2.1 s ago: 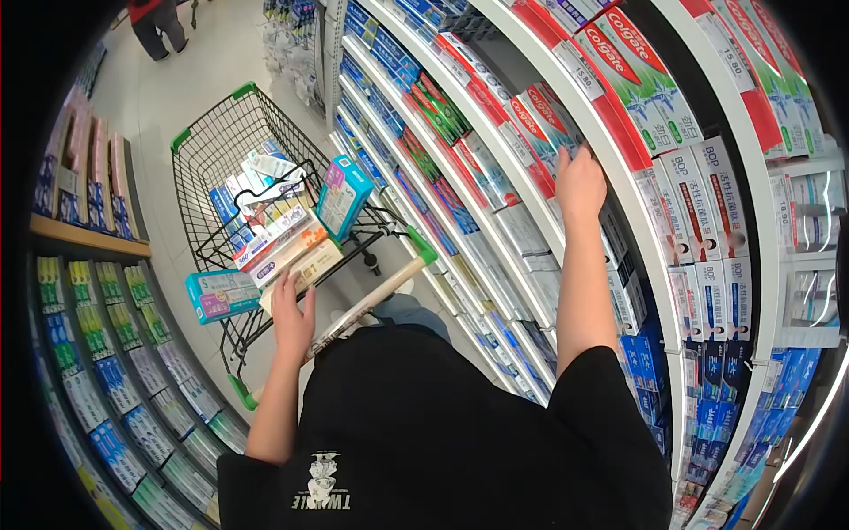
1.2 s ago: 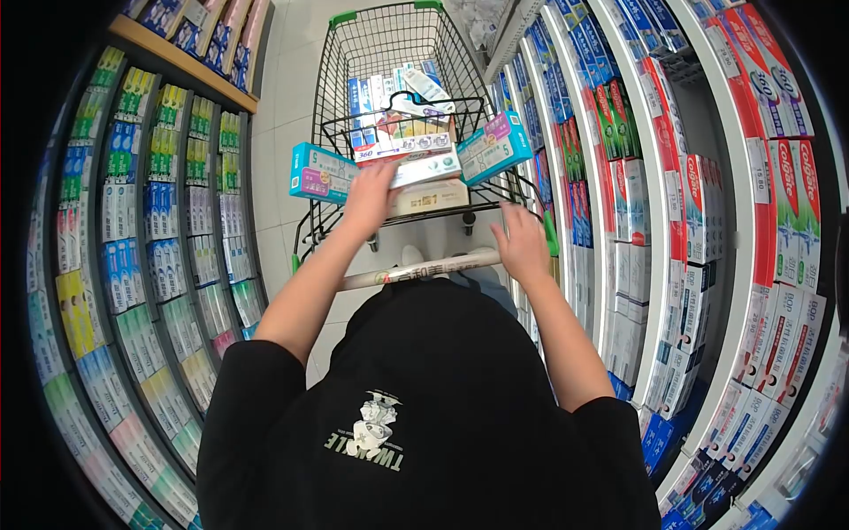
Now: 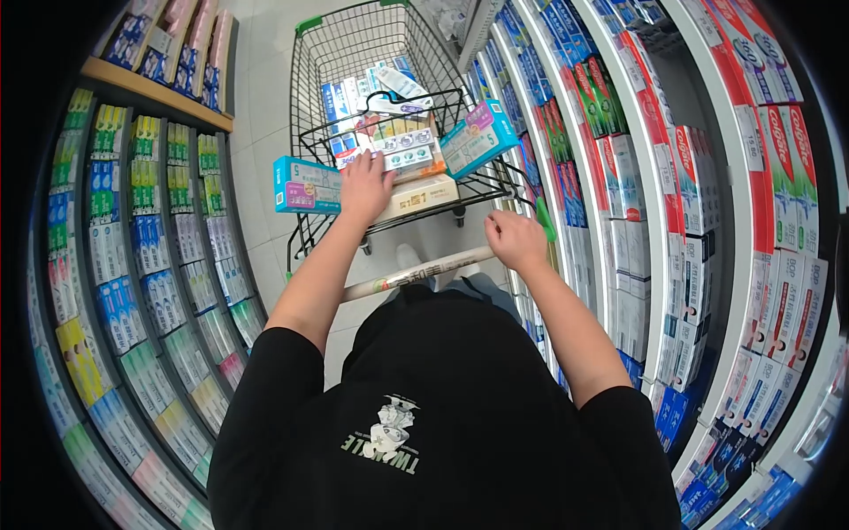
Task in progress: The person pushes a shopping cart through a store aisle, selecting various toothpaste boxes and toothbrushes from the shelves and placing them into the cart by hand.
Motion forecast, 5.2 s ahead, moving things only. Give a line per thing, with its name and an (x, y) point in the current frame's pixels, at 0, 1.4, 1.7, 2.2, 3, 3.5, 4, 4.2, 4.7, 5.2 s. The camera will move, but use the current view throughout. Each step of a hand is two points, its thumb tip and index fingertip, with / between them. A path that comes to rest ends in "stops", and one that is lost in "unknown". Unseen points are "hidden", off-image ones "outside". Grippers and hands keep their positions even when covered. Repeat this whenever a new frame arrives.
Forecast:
shopping cart with green corners: (394, 139) (470, 262) (483, 284) (491, 296) (497, 300) (483, 312) (487, 322) (467, 291) (466, 280) (476, 293)
red and white Colgate toothpaste box: (401, 159) (474, 294) (484, 317) (489, 326) (488, 325) (478, 327) (485, 335) (483, 329) (479, 314) (491, 325)
light blue and white toothpaste box: hidden (698, 368) (696, 359) (693, 345) (700, 324) (697, 317) (513, 385) (475, 323) (473, 320) (496, 348)
left hand: (392, 174)/(380, 152) (457, 365)/(445, 344) (469, 380)/(459, 368) (470, 387)/(460, 377) (469, 387)/(461, 378) (471, 386)/(461, 376) (479, 383)/(484, 368) (447, 340)/(444, 321) (444, 329)/(433, 308) (455, 366)/(438, 358)
right hand: (488, 222)/(496, 226) (633, 345)/(649, 337) (686, 311)/(719, 296) (678, 332)/(718, 314) (695, 294)/(701, 295) (684, 327)/(710, 327) (529, 390)/(543, 376) (543, 353)/(553, 333) (551, 353)/(555, 354) (556, 347)/(559, 351)

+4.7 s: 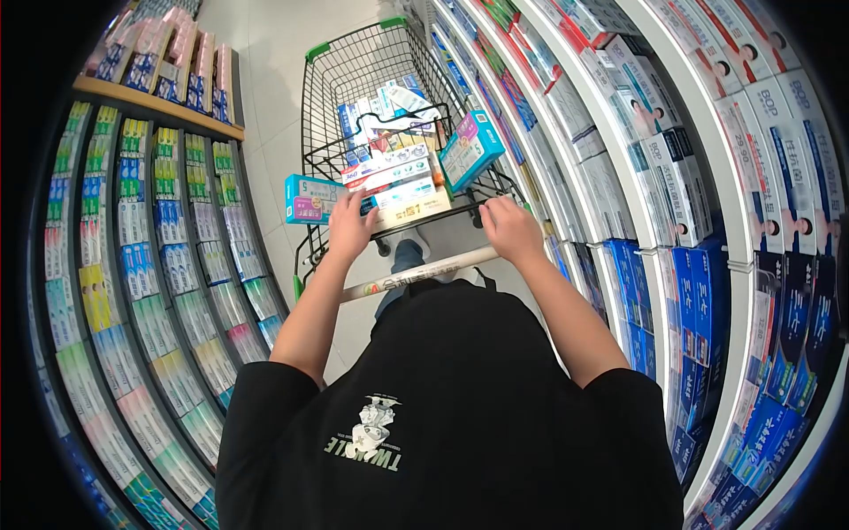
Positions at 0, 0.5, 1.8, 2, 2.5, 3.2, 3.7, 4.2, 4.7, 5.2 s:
shopping cart with green corners: (389, 159) (396, 166) (405, 237) (407, 255) (407, 276) (403, 288) (412, 287) (432, 316) (470, 359) (485, 402)
red and white Colgate toothpaste box: (391, 175) (399, 179) (407, 264) (408, 281) (412, 309) hidden hidden (440, 341) (471, 379) (487, 415)
light blue and white toothpaste box: (398, 193) (404, 198) (411, 283) (412, 298) (418, 323) (427, 323) (433, 320) (441, 350) (472, 388) (488, 421)
bright blue toothpaste box: (695, 298) (695, 298) (695, 298) (695, 298) (661, 310) (432, 287) (408, 288) (425, 313) (457, 361) (477, 404)
dark blue Yunnan toothpaste box: hidden hidden (677, 460) (677, 460) (677, 460) (677, 460) (677, 460) (677, 460) (677, 460) (686, 445)
left hand: (375, 211)/(363, 191) (380, 240)/(368, 239) (412, 350)/(409, 331) (420, 367)/(413, 352) (439, 394)/(430, 370) (405, 315)/(395, 290) (419, 336)/(414, 321) (429, 388)/(420, 376) (449, 421)/(439, 410) (468, 453)/(462, 446)
right hand: (483, 209)/(491, 213) (490, 203)/(499, 212) (528, 301)/(535, 293) (662, 324)/(695, 322) (646, 351)/(687, 344) (477, 377)/(499, 355) (474, 379)/(496, 354) (478, 391)/(493, 367) (613, 460)/(630, 459) (675, 461)/(698, 460)

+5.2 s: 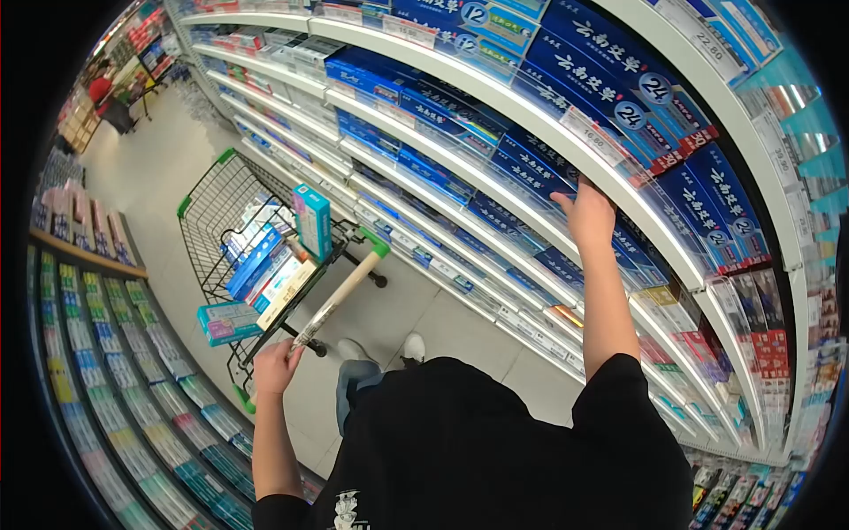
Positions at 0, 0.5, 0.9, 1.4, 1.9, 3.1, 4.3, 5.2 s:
shopping cart with green corners: (263, 261) (273, 300) (299, 335) (337, 374) (378, 398) (466, 418) (502, 450) (490, 429)
red and white Colgate toothpaste box: (269, 273) (287, 311) (314, 348) (314, 348) (314, 348) (314, 348) (314, 348) hidden
light blue and white toothpaste box: (279, 284) (300, 321) (327, 358) (366, 391) (403, 418) (470, 429) (521, 455) (511, 437)
bright blue toothpaste box: (253, 262) (273, 300) (299, 335) (339, 376) (385, 398) (445, 425) (505, 451) (491, 431)
dark blue Yunnan toothpaste box: (541, 172) (400, 300) (364, 387) (376, 400) (369, 376) (459, 427) (498, 449) (485, 429)
gold and white toothpaste box: hidden hidden hidden hidden (670, 307) (670, 307) (549, 464) (526, 447)
left hand: (301, 349)/(291, 344) (346, 387)/(318, 363) (363, 409)/(335, 394) (377, 427)/(347, 419) (363, 403)/(335, 389) (481, 461)/(462, 455) (530, 475)/(523, 472) (488, 457)/(481, 458)
right hand: (552, 197)/(583, 171) (440, 301)/(426, 279) (390, 382)/(363, 368) (423, 406)/(445, 395) (454, 430)/(472, 418) (648, 354)/(659, 342) (574, 451)/(578, 447) (571, 430)/(576, 427)

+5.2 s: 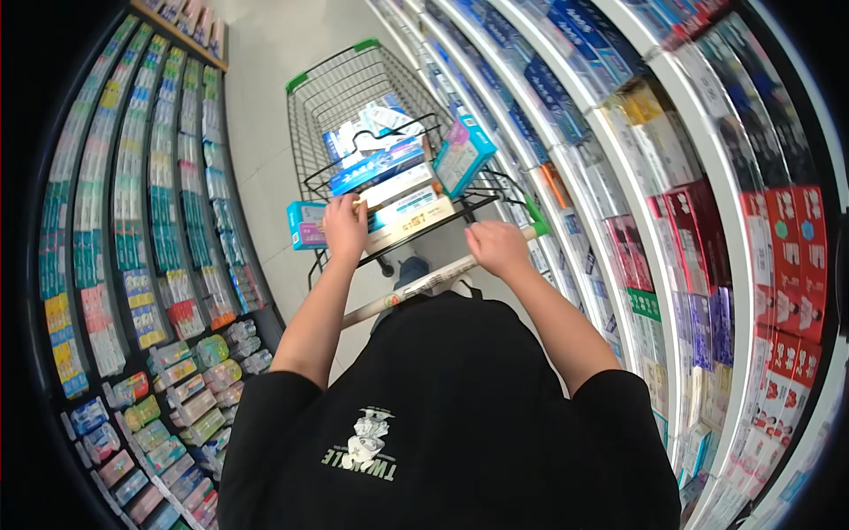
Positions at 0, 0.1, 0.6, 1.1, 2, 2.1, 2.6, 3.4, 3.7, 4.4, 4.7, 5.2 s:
shopping cart with green corners: (382, 170) (385, 168) (389, 185) (396, 218) (415, 295) (414, 301) (423, 304) (457, 326) (468, 357) (482, 417) (484, 435) (491, 441)
light blue and white toothpaste box: (402, 207) (405, 205) (403, 219) (413, 252) (428, 315) hidden hidden hidden hidden hidden hidden hidden
bright blue toothpaste box: (382, 174) (381, 174) (384, 187) (393, 219) (415, 287) (414, 292) (424, 294) (442, 310) (452, 336) (472, 390) (476, 408) hidden
dark blue Yunnan toothpaste box: (377, 163) (377, 164) (381, 175) (390, 211) (409, 286) (408, 292) (419, 295) (448, 322) (462, 354) (481, 414) (482, 434) (490, 442)
gold and white toothpaste box: (394, 188) (396, 188) (410, 210) (409, 251) (421, 311) (420, 316) (428, 317) (462, 359) (478, 386) (491, 429) (490, 443) (498, 449)
shiny red toothpaste box: (682, 236) (682, 236) (682, 236) (688, 229) (440, 332) (437, 323) (437, 317) (455, 362) (470, 387) (491, 432) (494, 446) (509, 452)
shiny purple toothpaste box: (700, 325) (700, 325) (700, 325) (700, 325) (700, 325) (700, 325) (700, 325) (700, 325) (700, 325) (708, 324) (646, 391) (508, 449)
left hand: (364, 205)/(356, 201) (381, 219)/(371, 215) (412, 276)/(393, 256) (424, 313)/(404, 292) (420, 361)/(403, 344) (417, 351)/(401, 334) (405, 336)/(392, 312) (434, 403)/(411, 387) (473, 438)/(452, 432) (502, 469)/(480, 466) (507, 480)/(486, 469) (491, 468)/(486, 462)
right hand: (466, 233)/(477, 239) (467, 234)/(478, 241) (593, 233)/(610, 218) (690, 271)/(709, 259) (487, 365)/(495, 358) (486, 370)/(497, 372) (484, 382)/(494, 384) (501, 400)/(509, 400) (529, 419)/(534, 414) (700, 354)/(717, 347) (653, 413)/(670, 414) (547, 464)/(562, 458)

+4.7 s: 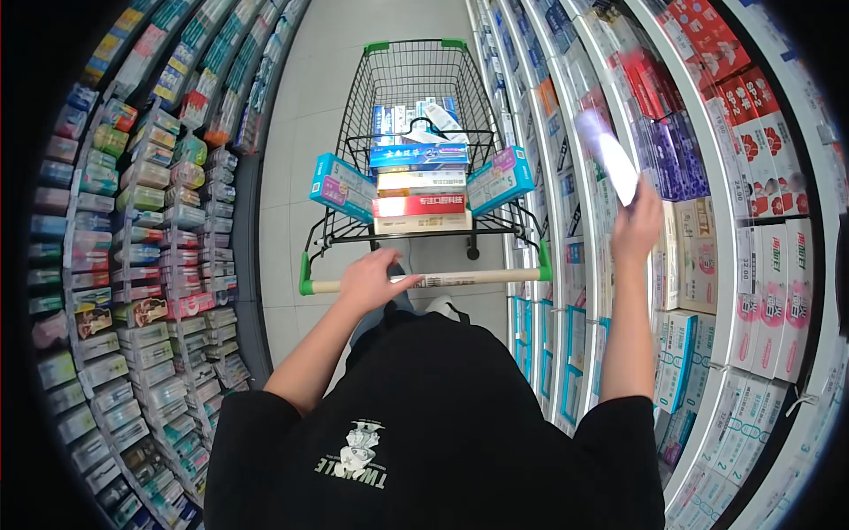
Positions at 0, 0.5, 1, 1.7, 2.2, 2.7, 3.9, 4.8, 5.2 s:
shopping cart with green corners: (419, 159) (424, 169) (432, 174) (439, 181) (438, 195) (427, 257) (379, 416) (336, 486) (291, 487)
dark blue Yunnan toothpaste box: (418, 155) (423, 168) (439, 177) (425, 171) (423, 188) (418, 249) (384, 414) (342, 485) (299, 488)
gold and white toothpaste box: (421, 180) (426, 194) (435, 197) (433, 193) (430, 209) (424, 270) (389, 427) (349, 494) (306, 496)
shiny red toothpaste box: (421, 205) (436, 214) (429, 222) (423, 217) (422, 233) (420, 291) (391, 437) (355, 500) (314, 501)
shiny purple toothpaste box: (608, 156) (435, 231) (430, 160) (434, 163) (430, 180) (421, 246) (384, 411) (337, 483) (293, 485)
left hand: (417, 277)/(396, 258) (405, 240)/(404, 209) (407, 170)/(396, 143) (380, 256)/(369, 249) (373, 271)/(361, 267) (369, 329)/(360, 323) (348, 465)/(347, 463) (330, 517)/(331, 517) outside/(305, 529)
right hand: (622, 201)/(640, 175) (478, 263)/(503, 227) (483, 265)/(491, 270) (485, 266)/(488, 275) (484, 285)/(485, 293) (478, 342)/(480, 343) (450, 458)/(458, 455) (407, 518)/(419, 517) (372, 516)/(385, 517)

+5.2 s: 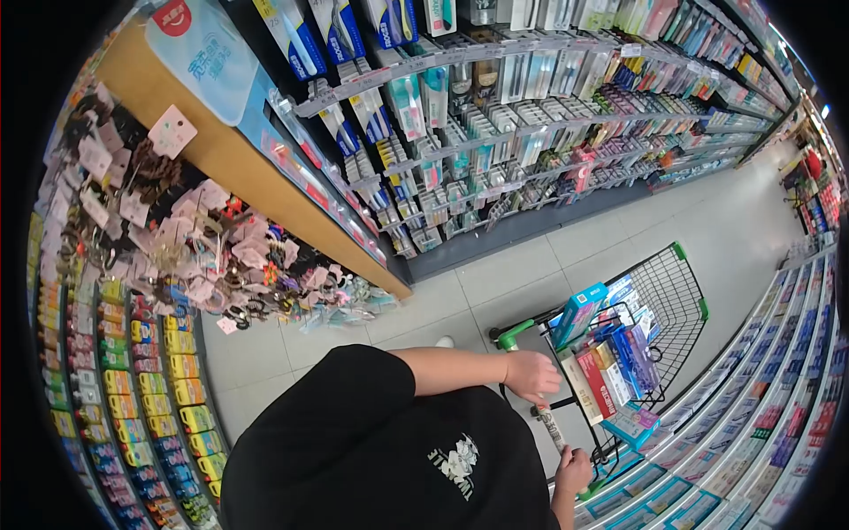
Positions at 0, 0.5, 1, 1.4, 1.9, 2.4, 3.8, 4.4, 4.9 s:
shopping cart with green corners: (626, 355) (603, 311) (606, 300) (606, 293) (605, 295) (628, 310) (626, 305) (623, 290) (647, 276)
dark blue Yunnan toothpaste box: (626, 363) (606, 315) (608, 300) (610, 298) (609, 297) (631, 308) (626, 302) (626, 289) (651, 275)
gold and white toothpaste box: (610, 374) (589, 323) (591, 309) (593, 306) (595, 304) (615, 318) (603, 312) (609, 300) (636, 286)
shiny red toothpaste box: (594, 383) (574, 331) (576, 318) (577, 314) (579, 313) (600, 326) (586, 318) (595, 307) (623, 294)
shiny purple toothpaste box: (641, 358) (620, 308) (622, 294) (624, 291) (622, 292) (639, 303) (635, 297) (639, 281) (663, 268)
blue, white and yellow toothbrush pack: (371, 113) (371, 113) (372, 109) (376, 107) (404, 175) (529, 357) (604, 356) (615, 352) (644, 336)
left hand: (547, 404)/(541, 386) (516, 343)/(532, 324) (370, 120)/(353, 118) (366, 117)/(369, 117) (390, 180)/(395, 179) (519, 341)/(525, 337) (527, 296)/(509, 293) (536, 293)/(522, 293) (583, 282)/(572, 275)
right hand: (567, 447)/(571, 458) (539, 401)/(551, 419) (544, 381)/(555, 401) (545, 381)/(556, 402) (543, 381)/(555, 399) (537, 374)/(556, 361) (598, 368)/(603, 371) (569, 359)/(569, 375) (607, 345)/(605, 357)

